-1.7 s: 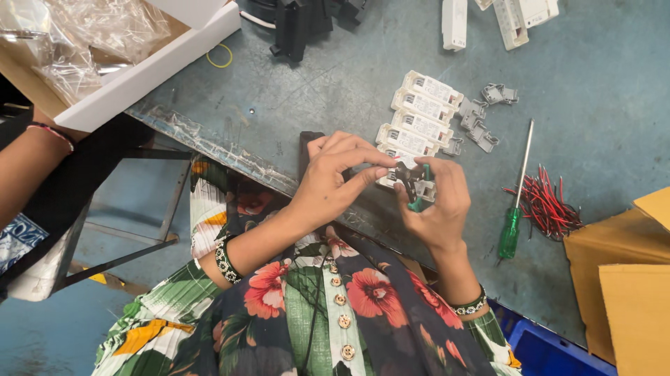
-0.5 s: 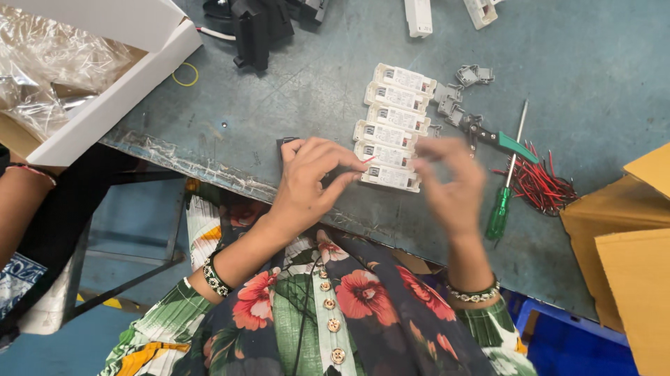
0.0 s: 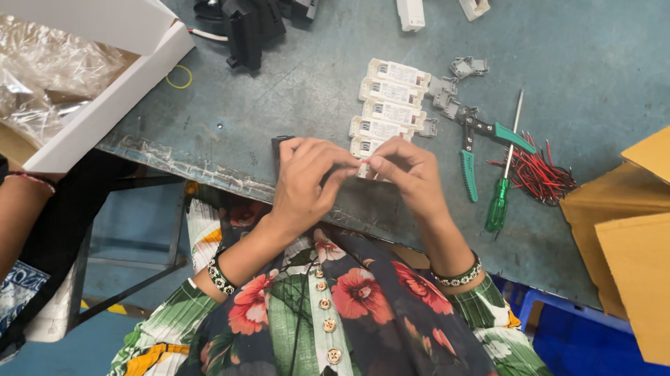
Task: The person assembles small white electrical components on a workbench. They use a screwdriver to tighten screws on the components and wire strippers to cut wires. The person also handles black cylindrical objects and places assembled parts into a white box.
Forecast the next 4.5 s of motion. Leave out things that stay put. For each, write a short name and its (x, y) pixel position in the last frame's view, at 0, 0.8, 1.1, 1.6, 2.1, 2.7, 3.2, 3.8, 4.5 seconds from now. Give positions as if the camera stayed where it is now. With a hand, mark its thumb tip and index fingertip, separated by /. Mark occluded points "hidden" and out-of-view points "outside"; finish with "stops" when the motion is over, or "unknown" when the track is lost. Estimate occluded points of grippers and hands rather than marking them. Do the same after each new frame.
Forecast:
green-handled screwdriver: (505, 178) (505, 178) (505, 178) (564, 206) (529, 195) (472, 176) (461, 171) (442, 177) (437, 185)
black track adapter with cable: (282, 147) (280, 148) (290, 145) (290, 148) (278, 159) (267, 167) stops
right hand: (376, 160)/(373, 163) (459, 243)/(453, 247) (487, 213)/(488, 208) (584, 247)/(607, 245) unknown

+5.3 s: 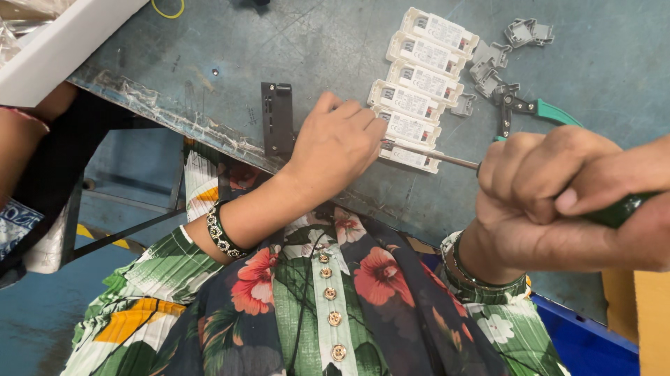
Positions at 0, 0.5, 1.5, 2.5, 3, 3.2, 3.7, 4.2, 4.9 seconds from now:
green-handled screwdriver: (477, 166) (478, 175) (501, 163) (485, 171) (484, 177) (484, 176) (483, 178) (486, 181) (486, 186)
black track adapter with cable: (277, 119) (275, 135) (283, 127) (279, 122) (280, 105) (281, 103) (281, 103) (281, 105) (282, 113)
right hand: (598, 240)/(559, 202) (593, 256)/(571, 210) outside/(627, 182) outside/(600, 192) outside/(596, 198) outside/(589, 201) outside/(598, 200) outside/(605, 210) outside/(600, 222)

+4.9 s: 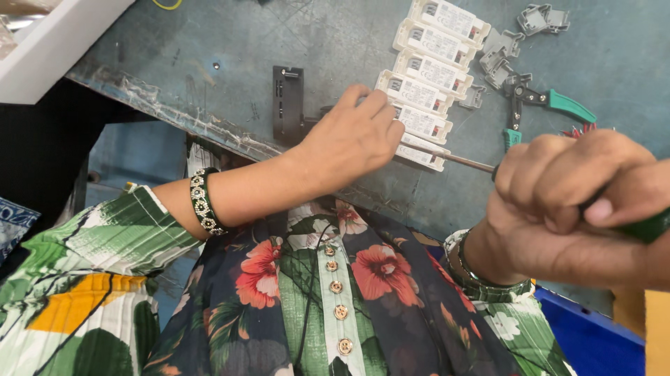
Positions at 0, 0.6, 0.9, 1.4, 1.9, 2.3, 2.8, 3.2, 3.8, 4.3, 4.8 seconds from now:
green-handled screwdriver: (492, 170) (492, 174) (497, 177) (493, 179) (502, 167) (492, 157) (488, 158) (479, 160) (469, 166) (484, 151) hidden
right hand: outside/(607, 203) outside/(602, 215) (626, 279)/(599, 225) (604, 262)/(605, 228) (629, 249)/(621, 214) outside/(620, 182) outside/(615, 177) outside/(608, 176) (634, 237)/(589, 199) (669, 221)/(604, 189) (583, 134)/(595, 140)

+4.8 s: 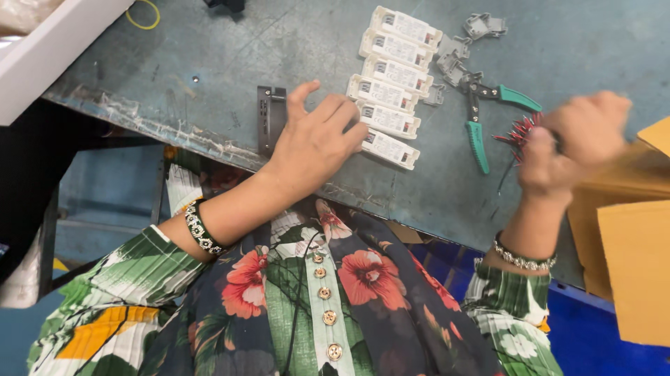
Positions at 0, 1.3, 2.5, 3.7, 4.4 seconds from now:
white LED driver module: (389, 149) (384, 150) (386, 163) (387, 163) (378, 152)
black track adapter with cable: (272, 119) (270, 107) (295, 93) (309, 90) (299, 81)
grey plastic terminal cover: (432, 95) (384, 145) (371, 150) hidden hidden
left hand: (357, 144)/(358, 134) (339, 159)/(351, 134) (357, 140)/(368, 120) (367, 151)/(374, 111) (354, 144)/(369, 109)
right hand: (539, 132)/(550, 137) (386, 154)/(399, 128) (369, 162)/(383, 132) (366, 162)/(373, 138) (360, 156)/(378, 134)

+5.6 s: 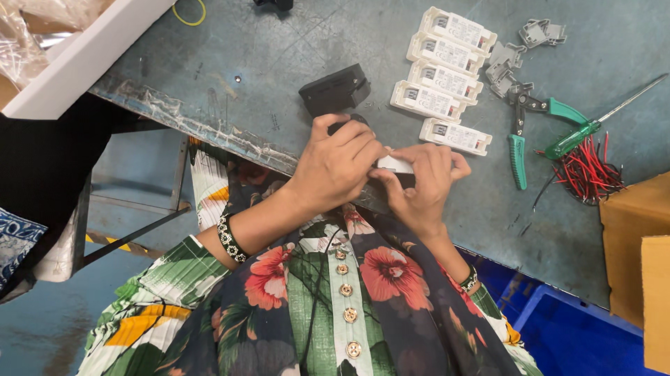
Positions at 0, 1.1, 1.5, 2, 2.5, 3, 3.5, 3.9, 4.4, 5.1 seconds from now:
white LED driver module: (396, 165) (401, 149) (405, 151) (453, 111) outside outside hidden hidden hidden hidden
black track adapter with cable: (336, 96) (326, 90) (335, 80) (360, 93) hidden hidden hidden hidden hidden hidden
white LED driver module: (455, 137) (455, 137) (455, 137) (455, 137) (455, 137) (455, 137) (455, 137) (455, 137) (455, 137) (464, 123)
left hand: (374, 165)/(382, 151) (364, 150)/(366, 124) (345, 142)/(336, 123) (345, 140)/(340, 126) (352, 147)/(348, 132) (374, 158)/(372, 144) (374, 156)/(370, 148) (367, 149)/(365, 142) (366, 122)/(365, 115) outside
right hand: (373, 169)/(395, 155) (375, 166)/(400, 132) (380, 160)/(402, 143) (422, 129)/(441, 95) outside outside outside (503, 16)/outside (478, 70)/(501, 29) (460, 131)/(474, 111)

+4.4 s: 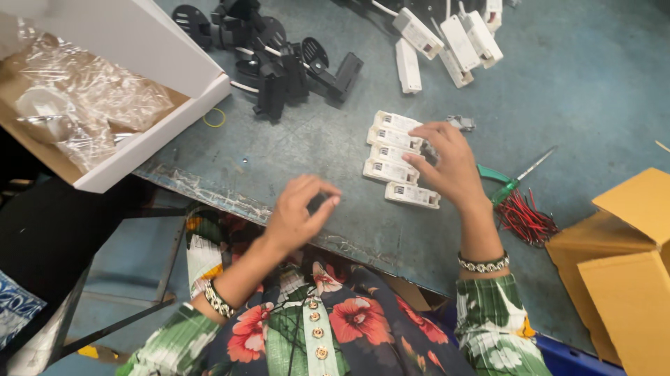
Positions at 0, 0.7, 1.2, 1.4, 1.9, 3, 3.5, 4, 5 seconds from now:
black track adapter with cable: (335, 75) (328, 78) (338, 73) (378, 84) (362, 193) (319, 180) (325, 190) (326, 191) (330, 197)
left hand: (333, 197)/(331, 192) (298, 66)/(293, 47) (304, 63)/(302, 63) (336, 77)/(340, 83) (343, 159)/(363, 155) (323, 160)/(329, 144) (341, 178)/(335, 164) (341, 180)/(338, 170) (345, 182)/(340, 183)
right hand: (406, 159)/(414, 134) (405, 201)/(411, 186) (403, 200)/(409, 189) (414, 193)/(421, 183) (370, 193)/(358, 177) (351, 172)/(358, 152) (347, 160)/(354, 159) (348, 163)/(353, 165) (363, 182)/(363, 174)

